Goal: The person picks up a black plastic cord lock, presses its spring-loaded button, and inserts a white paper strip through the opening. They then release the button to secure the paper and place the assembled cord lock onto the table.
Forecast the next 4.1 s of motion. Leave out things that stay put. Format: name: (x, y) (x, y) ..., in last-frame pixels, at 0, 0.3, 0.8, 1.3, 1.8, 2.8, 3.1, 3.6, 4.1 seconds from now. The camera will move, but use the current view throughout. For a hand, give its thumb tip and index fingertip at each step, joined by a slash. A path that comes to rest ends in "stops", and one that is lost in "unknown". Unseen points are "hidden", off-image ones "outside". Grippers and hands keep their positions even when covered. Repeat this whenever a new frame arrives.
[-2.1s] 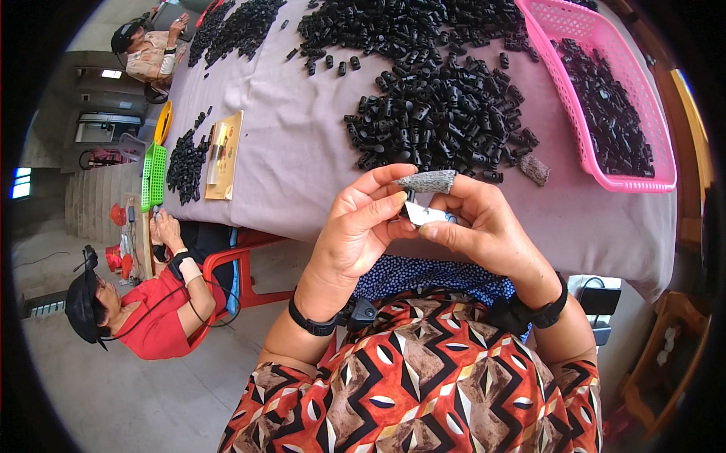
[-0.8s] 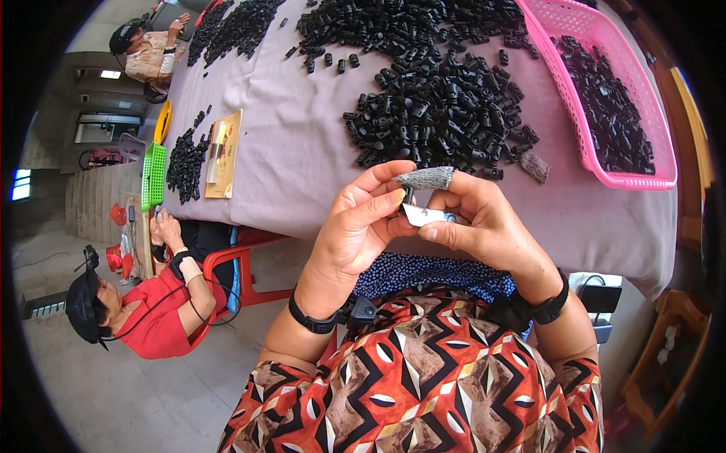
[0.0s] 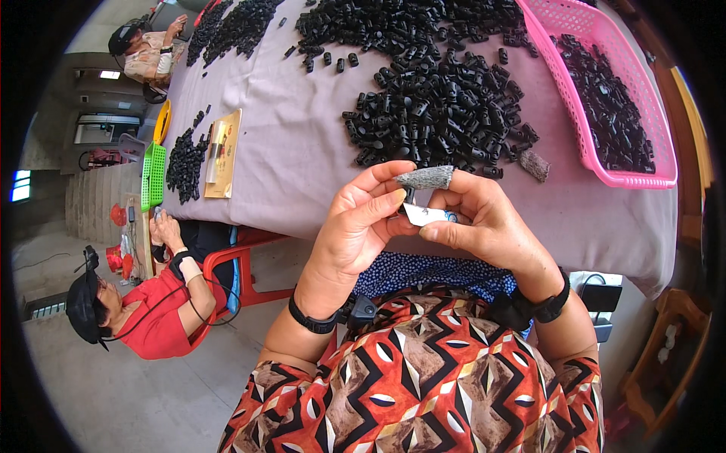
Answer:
small metal utility blade: (428, 216) (428, 214) (457, 170) (489, 144) (497, 140) (456, 171) (462, 169) (455, 177) hidden
black plastic cord lock: (407, 199) (406, 201) (403, 183) hidden hidden hidden hidden hidden hidden
black plastic cord lock: hidden hidden hidden hidden hidden (438, 187) (425, 183) (411, 182) (414, 187)
left hand: (396, 190)/(407, 163) (394, 191)/(407, 165) (391, 179)/(408, 154) (581, 67)/(573, 51) (399, 168)/(404, 159) (429, 187)/(434, 169) (411, 179)/(422, 165) (397, 177)/(408, 158) (399, 181)/(406, 166)
right hand: (427, 228)/(415, 194) (428, 230)/(414, 195) (452, 178)/(443, 155) (483, 147)/(480, 132) (490, 144)/(486, 117) (451, 185)/(444, 152) (455, 183)/(448, 151) (450, 189)/(444, 158) unknown

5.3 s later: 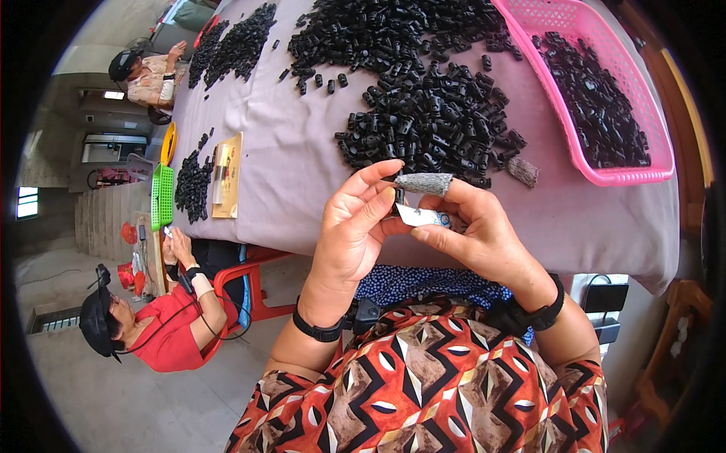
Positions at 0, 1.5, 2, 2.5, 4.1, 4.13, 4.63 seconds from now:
black plastic cord lock: (398, 200) hidden (406, 204) (405, 206) (406, 212) stops
right hand: (420, 231)/(414, 190) (422, 225)/(413, 189) (424, 235)/(413, 197) (420, 238)/(411, 197) (423, 250)/(413, 214) (423, 249)/(413, 214) (421, 239)/(410, 205)

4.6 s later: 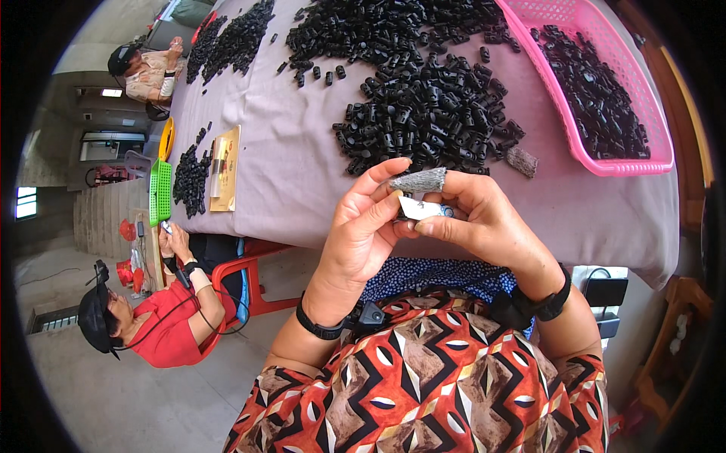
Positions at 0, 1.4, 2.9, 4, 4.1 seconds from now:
small metal utility blade: (423, 210) (471, 121) (472, 141) (418, 207) (418, 207)
black plastic cord lock: hidden hidden (395, 160) (399, 189) (399, 189)
left hand: (396, 193)/(403, 161) (533, 55)/(529, 43) (391, 169)/(394, 148) (383, 185)/(397, 161) (383, 184)/(397, 159)
right hand: (419, 228)/(408, 193) (466, 128)/(464, 114) (463, 154)/(464, 129) (416, 220)/(411, 174) (415, 221)/(411, 176)

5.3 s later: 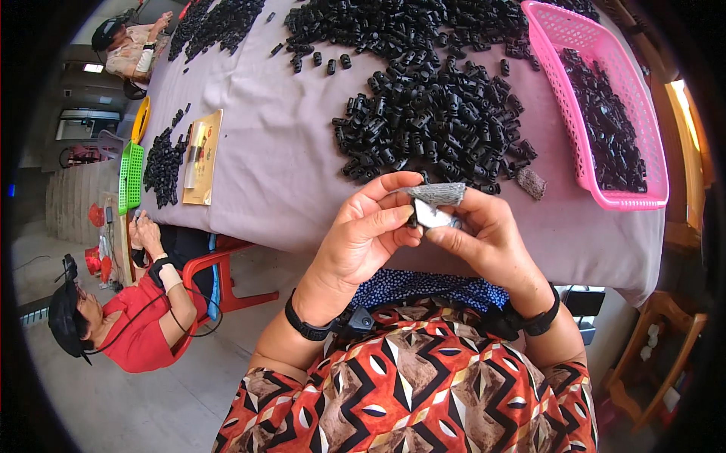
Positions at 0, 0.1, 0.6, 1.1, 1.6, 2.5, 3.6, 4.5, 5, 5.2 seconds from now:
small metal utility blade: (436, 217) (441, 214) (434, 225) (435, 224) (430, 233) (432, 230) (430, 235) (434, 225) (461, 195) (495, 172)
black plastic cord lock: (413, 213) (415, 211) (417, 209) (418, 207) (415, 210) (417, 212) (415, 214) (415, 212) (428, 220) (477, 166)
left hand: (400, 210)/(416, 177) (403, 212)/(419, 178) (401, 206)/(416, 172) (400, 205)/(417, 173) (399, 211)/(413, 173) (401, 211)/(417, 177) (400, 210)/(420, 175) (405, 206)/(418, 176) (422, 214)/(431, 171) (470, 158)/(479, 121)
right hand: (432, 232)/(424, 198) (437, 230)/(427, 195) (433, 243)/(426, 203) (434, 239)/(427, 205) (428, 249)/(421, 203) (430, 245)/(425, 214) (430, 251)/(418, 206) (433, 240)/(418, 206) (451, 206)/(444, 195) (483, 172)/(478, 164)

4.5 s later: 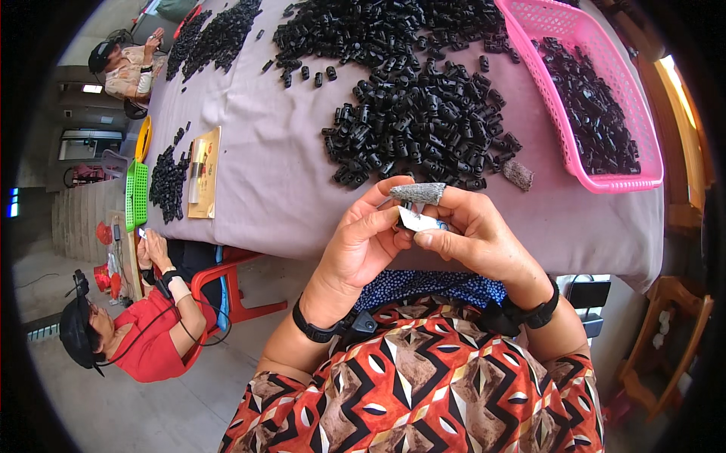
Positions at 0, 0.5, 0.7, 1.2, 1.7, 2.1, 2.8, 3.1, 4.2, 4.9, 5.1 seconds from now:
small metal utility blade: (421, 222) (446, 191) (478, 167) (488, 150) (469, 166) (466, 166) (464, 167) (466, 169) (431, 199) (425, 215) (425, 215)
black plastic cord lock: (404, 212) (416, 218) (454, 161) hidden hidden hidden hidden hidden hidden hidden hidden
black plastic cord lock: hidden hidden hidden hidden (390, 168) (387, 169) (396, 200) (402, 208) (397, 197) (403, 199) (405, 199)
left hand: (393, 206)/(406, 177) (408, 212)/(417, 171) (444, 153)/(454, 118) (424, 104)/(425, 83) (394, 176)/(392, 161) (382, 173)/(384, 162) (400, 210)/(399, 190) (404, 212)/(405, 196) (388, 193)/(397, 179) (392, 197)/(398, 182) (391, 197)/(397, 185)
right hand: (420, 236)/(406, 205) (435, 202)/(429, 193) (465, 167)/(461, 160) (482, 150)/(475, 140) (461, 173)/(457, 149) (456, 176)/(454, 151) (455, 179)/(451, 153) (455, 181)/(453, 153) (433, 210)/(426, 178) (427, 229)/(418, 191) (426, 229)/(418, 191)

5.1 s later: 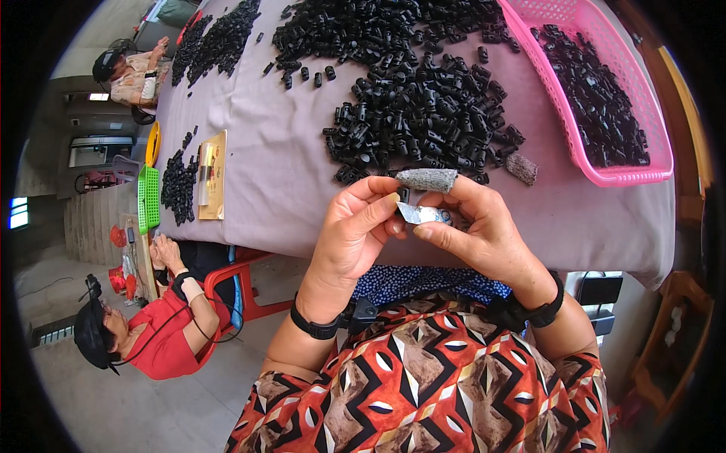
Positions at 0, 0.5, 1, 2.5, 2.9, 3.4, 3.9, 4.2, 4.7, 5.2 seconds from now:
small metal utility blade: (422, 214) (423, 213) (425, 214) (428, 213) (431, 205) (429, 215) (427, 218) (428, 213) (450, 168) (457, 165)
black plastic cord lock: (403, 198) (404, 199) (404, 201) (407, 200) (414, 211) (409, 201) (408, 203) (409, 203) (405, 200) (603, 84)
left hand: (388, 197)/(395, 184) (389, 199)/(399, 182) (390, 200)/(402, 186) (392, 199)/(401, 186) (397, 203)/(407, 190) (393, 203)/(400, 185) (393, 200)/(402, 186) (395, 202)/(404, 188) (391, 198)/(408, 185) (583, 78)/(579, 63)
right hand: (423, 228)/(414, 189) (423, 226)/(416, 194) (424, 225)/(412, 191) (428, 226)/(413, 187) (430, 220)/(417, 187) (429, 229)/(415, 191) (428, 235)/(414, 191) (429, 228)/(416, 191) (448, 184)/(441, 152) (458, 166)/(451, 147)

